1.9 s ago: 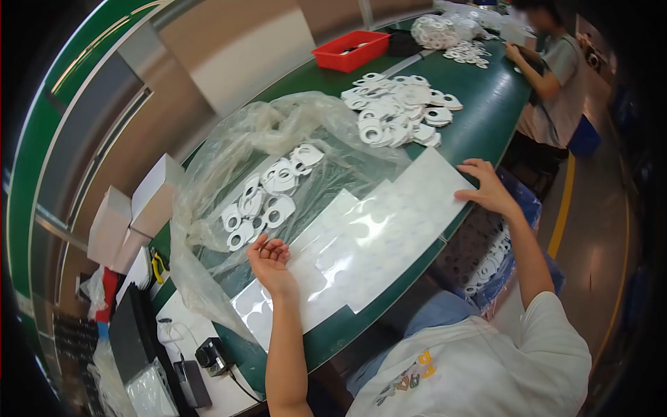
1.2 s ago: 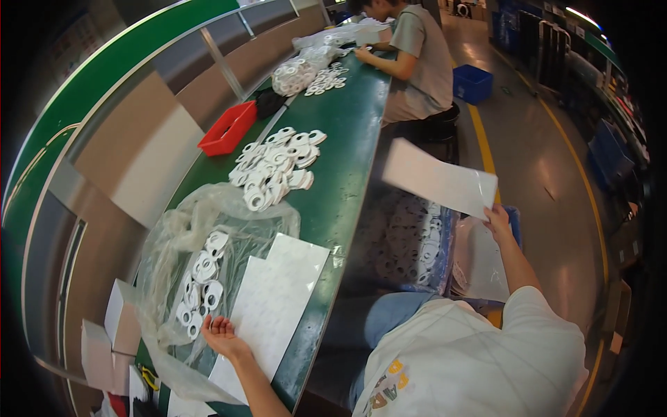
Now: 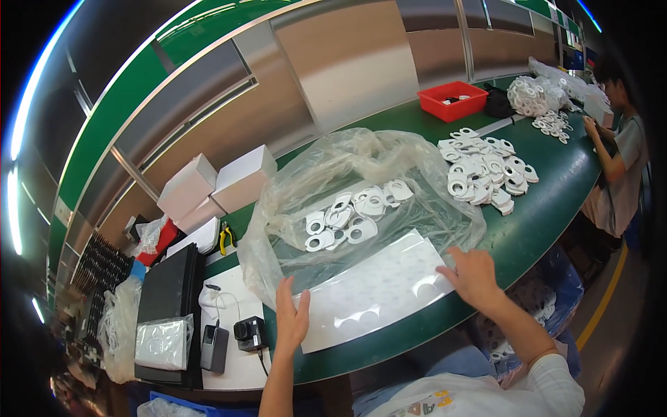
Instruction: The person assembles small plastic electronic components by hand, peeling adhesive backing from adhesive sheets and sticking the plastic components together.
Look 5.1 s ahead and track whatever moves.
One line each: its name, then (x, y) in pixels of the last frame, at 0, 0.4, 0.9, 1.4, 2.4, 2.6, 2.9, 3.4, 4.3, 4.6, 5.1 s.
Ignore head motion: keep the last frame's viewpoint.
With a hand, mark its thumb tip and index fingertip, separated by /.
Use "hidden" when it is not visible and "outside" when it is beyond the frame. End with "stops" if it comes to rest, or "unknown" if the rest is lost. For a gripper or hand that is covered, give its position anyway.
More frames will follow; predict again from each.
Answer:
bunch of white plastic plates: (354, 214) (354, 211) (352, 211) (341, 238) (340, 230) stops
white plastic plate with hole: hidden hidden hidden hidden (376, 197) (374, 208) (386, 217) stops
clear adhesive ring: hidden hidden hidden hidden hidden hidden hidden hidden (400, 184) (389, 195) (384, 210)
left hand: (305, 293)/(291, 279) (349, 212)/(325, 183) (339, 200)/(335, 185) (312, 234)/(316, 214) (381, 203)/(366, 197) (376, 201)/(377, 204) (367, 207)/(392, 208) (366, 210)/(389, 207) (375, 208)/(396, 215) (370, 209)/(392, 211) (369, 210)/(392, 211)
right hand: (440, 275)/(447, 253) (375, 190)/(369, 161) (367, 193)/(350, 174) (360, 223)/(329, 196) (381, 201)/(381, 195) (389, 213)/(384, 206) (420, 221)/(418, 213) (417, 224)/(414, 215) (409, 177)/(407, 175) (399, 191)/(399, 182) (392, 209)/(394, 199)

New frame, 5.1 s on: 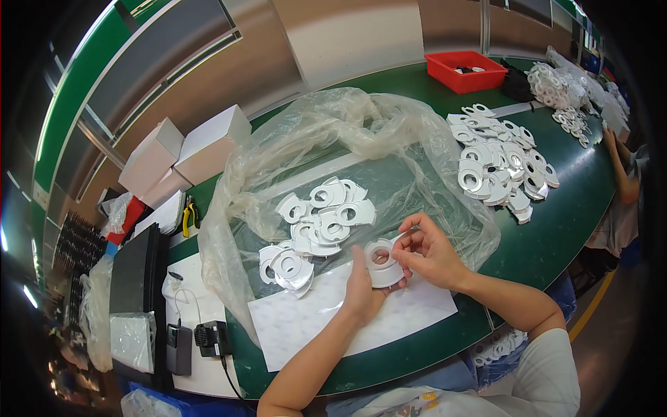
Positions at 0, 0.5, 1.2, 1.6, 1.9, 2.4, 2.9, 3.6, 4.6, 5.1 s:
white plastic plate with hole: (382, 264) (384, 263) (383, 264) (386, 268) (395, 269) (398, 271) (456, 179) hidden hidden hidden
white plastic plate with hole: hidden hidden hidden hidden hidden hidden hidden (368, 221) (399, 253) (396, 255)
clear adhesive ring: (381, 253) (382, 254) (381, 254) (383, 258) (394, 260) (397, 262) (462, 169) hidden hidden hidden
left hand: (354, 245)/(395, 250) (354, 245)/(395, 250) (353, 246)/(391, 247) (352, 248)/(397, 251) (360, 248)/(411, 258) (359, 245)/(411, 255) (394, 245)/(400, 231) (356, 240)/(356, 232) (379, 239)/(404, 235) (367, 239)/(403, 237)
right hand: (396, 256)/(402, 233) (397, 254)/(403, 236) (399, 264)/(395, 251) (402, 251)/(400, 237) (403, 250)/(405, 248) (400, 265)/(415, 249) (477, 169)/(473, 168) (451, 296)/(447, 275) (446, 291)/(441, 274) (449, 344)/(450, 334)

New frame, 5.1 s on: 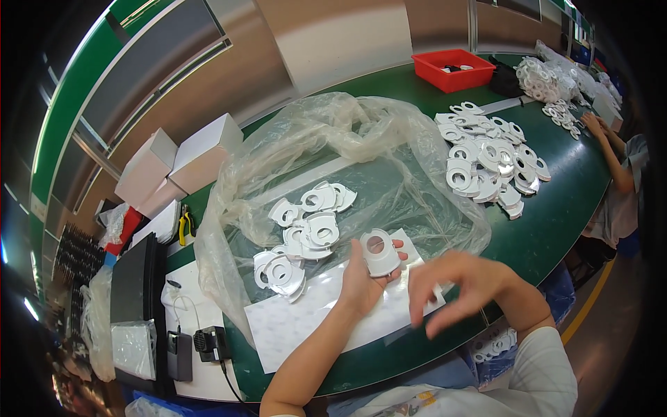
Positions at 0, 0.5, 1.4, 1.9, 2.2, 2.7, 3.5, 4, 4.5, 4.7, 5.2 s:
white plastic plate with hole: (379, 252) (385, 254) (389, 253) (397, 256) (400, 259) (401, 261) (452, 141) stops
white plastic plate with hole: hidden hidden hidden hidden hidden (329, 227) (328, 226) (351, 234) (382, 254) stops
clear adhesive ring: hidden (383, 245) (384, 244) (393, 248) (398, 250) (401, 253) hidden hidden hidden hidden hidden
left hand: (352, 238)/(386, 235) (358, 236)/(396, 240) (381, 240)/(393, 243) (400, 249)/(401, 239) (364, 237)/(405, 233) (360, 236)/(408, 234) (340, 248)/(333, 241) (360, 237)/(354, 238) (355, 239)/(384, 242) (358, 235)/(388, 237) (372, 240)/(391, 236)
right hand: (426, 337)/(426, 327) (396, 245)/(404, 233) (396, 247)/(403, 238) (405, 236)/(400, 231) (399, 241)/(406, 236) (408, 256)/(417, 244) (444, 195)/(442, 186) (435, 304)/(433, 288) (434, 308)/(432, 295) (431, 310)/(432, 299) (447, 249)/(435, 225)

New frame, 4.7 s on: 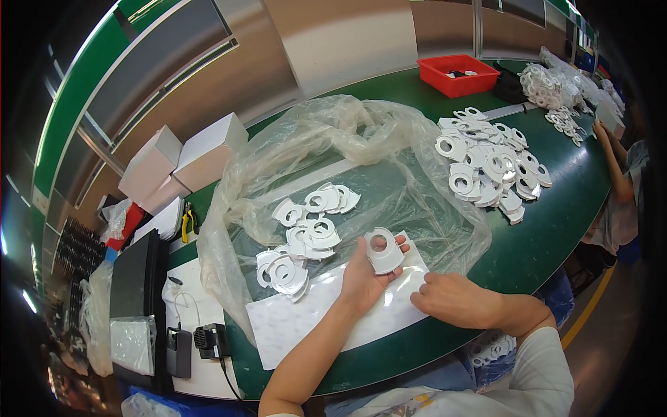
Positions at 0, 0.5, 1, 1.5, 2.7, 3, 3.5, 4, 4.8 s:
white plastic plate with hole: (384, 251) (383, 253) (386, 253) (386, 253) (389, 250) (390, 250) (392, 255) (401, 259) (412, 218)
clear adhesive ring: hidden hidden (384, 242) (384, 243) (386, 241) (386, 242) (388, 248) (399, 251) (419, 208)
left hand: (358, 237)/(387, 239) (372, 242)/(390, 238) (359, 237)/(392, 240) (360, 237)/(394, 241) (365, 233)/(397, 238) (391, 240)/(397, 241) (394, 246)/(400, 242) (406, 252)/(405, 239) (378, 239)/(397, 233)
right hand: (429, 309)/(429, 299) (444, 248)/(432, 226) (400, 244)/(399, 224) (399, 244)/(397, 228) (401, 243)/(404, 233) (401, 244)/(405, 233) (411, 230)/(411, 217) (409, 239)/(408, 238) (435, 203)/(433, 200)

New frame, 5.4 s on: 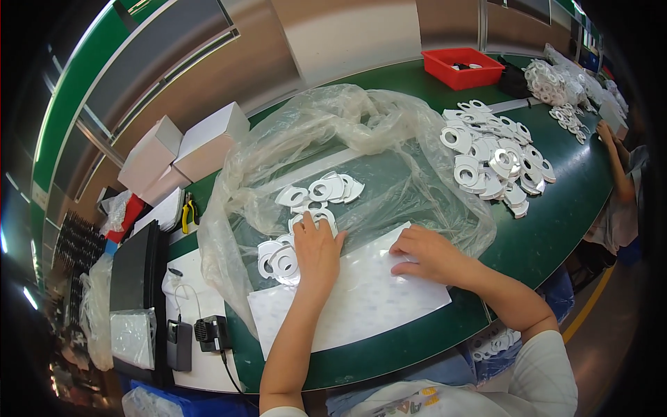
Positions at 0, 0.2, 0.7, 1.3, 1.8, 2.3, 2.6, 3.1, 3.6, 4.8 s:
white plastic plate with hole: (316, 221) (313, 214) (354, 245) (357, 243) (354, 244) (365, 250) (370, 251) (373, 249) stops
clear adhesive ring: hidden hidden hidden hidden hidden (371, 222) (372, 235) (371, 236) (383, 222) (372, 239)
left hand: (342, 236)/(324, 226) (330, 233)/(316, 216) (330, 239)/(354, 228) (331, 239)/(357, 238) (327, 241)/(354, 228) (345, 239)/(370, 233) (337, 235)/(378, 233) (347, 238)/(377, 235) (338, 235)/(379, 241) (340, 235)/(382, 237)
right hand: (399, 274)/(397, 254) (396, 273)/(396, 252) (396, 274)/(396, 251) (395, 269)/(395, 256) (392, 305)/(382, 283) (391, 220)/(395, 200) (391, 227)/(397, 205) (389, 232)/(398, 211) (398, 222)/(410, 202) (384, 237)/(394, 221)

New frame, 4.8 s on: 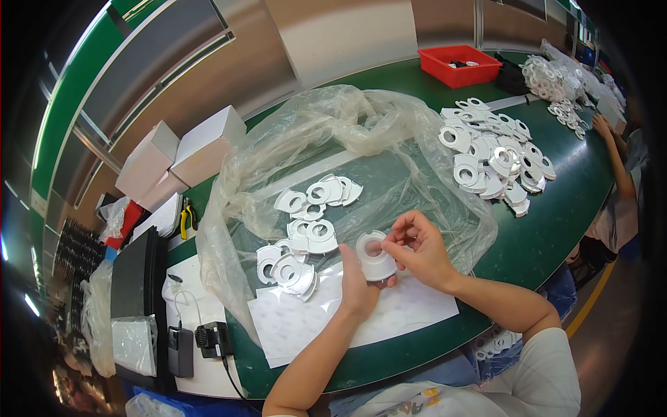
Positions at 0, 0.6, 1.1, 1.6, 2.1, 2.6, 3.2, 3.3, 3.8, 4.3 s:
white plastic plate with hole: (376, 256) (381, 258) (394, 264) (390, 271) hidden hidden hidden hidden hidden hidden
white plastic plate with hole: hidden hidden hidden (318, 246) (309, 250) (327, 241) (372, 254) (375, 254) (375, 260) (376, 262)
clear adhesive ring: (373, 247) (378, 250) (392, 254) (390, 262) hidden hidden hidden hidden hidden hidden
left hand: (340, 243)/(383, 245) (380, 251)/(381, 239) (376, 247)/(392, 234) (350, 254)/(389, 242) (328, 252)/(309, 244) (336, 259)/(315, 224) (348, 243)/(379, 234) (350, 243)/(381, 234) (347, 247)/(382, 242) (353, 247)/(382, 249)
right hand: (385, 245)/(396, 228) (399, 230)/(404, 207) (396, 240)/(406, 240) (401, 257)/(403, 247) (442, 199)/(446, 183) (417, 315)/(407, 297) (418, 304)/(413, 292) (419, 313)/(418, 306) (396, 270)/(395, 248) (388, 251)/(392, 233)

